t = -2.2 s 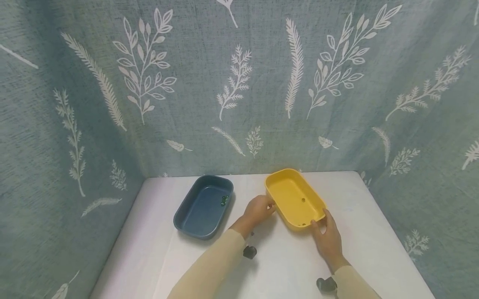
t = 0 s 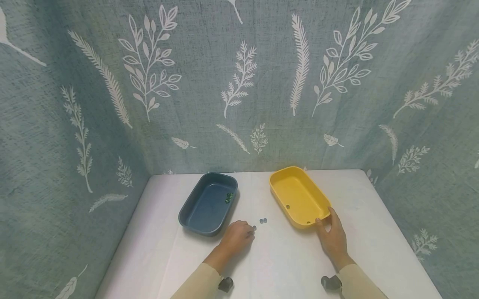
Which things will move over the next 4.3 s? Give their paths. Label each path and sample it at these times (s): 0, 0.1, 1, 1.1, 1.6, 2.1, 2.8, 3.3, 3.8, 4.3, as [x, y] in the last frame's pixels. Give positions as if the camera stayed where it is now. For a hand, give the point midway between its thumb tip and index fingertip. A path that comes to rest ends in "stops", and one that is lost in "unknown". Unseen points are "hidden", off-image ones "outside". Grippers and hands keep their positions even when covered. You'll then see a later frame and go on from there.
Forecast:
small glass marble: [250, 233] [250, 233] [268, 220] [272, 220] [282, 217] [291, 215] hidden hidden hidden hidden
left hand: [247, 232] [248, 232] [268, 221] [272, 220] [281, 218] [288, 215] [292, 220] [279, 218] [261, 219] [255, 222]

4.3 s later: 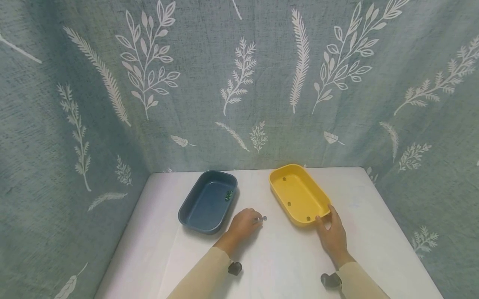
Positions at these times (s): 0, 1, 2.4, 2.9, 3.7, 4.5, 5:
small glass marble: hidden [250, 222] [273, 213] [285, 212] [292, 215] hidden hidden
left hand: [255, 220] [251, 221] [273, 213] [283, 214] [291, 215] [283, 214] [262, 217]

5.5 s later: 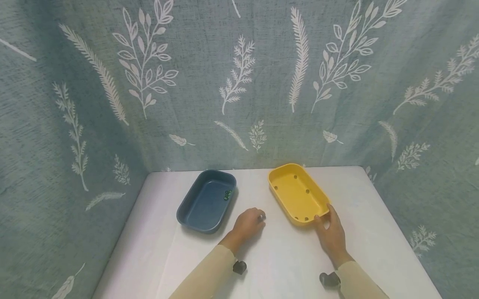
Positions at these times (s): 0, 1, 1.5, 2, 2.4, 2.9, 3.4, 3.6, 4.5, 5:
small glass marble: [260, 218] [256, 221] [263, 219] [279, 214] [288, 214] [292, 215] hidden hidden hidden hidden
left hand: [258, 219] [253, 222] [262, 219] [277, 216] [287, 214] [291, 217] [279, 215] [274, 215] [258, 214] [251, 211]

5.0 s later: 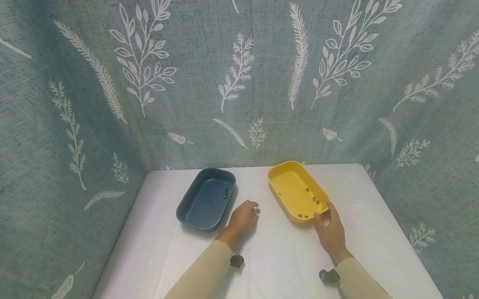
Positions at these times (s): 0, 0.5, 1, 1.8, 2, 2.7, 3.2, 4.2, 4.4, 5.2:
small glass marble: [257, 211] [255, 212] [255, 213] [253, 209] [255, 207] [261, 202] [271, 201] [284, 205] [286, 206] [287, 208]
left hand: [251, 209] [253, 211] [252, 213] [253, 209] [254, 207] [261, 202] [269, 202] [281, 205] [284, 206] [286, 209]

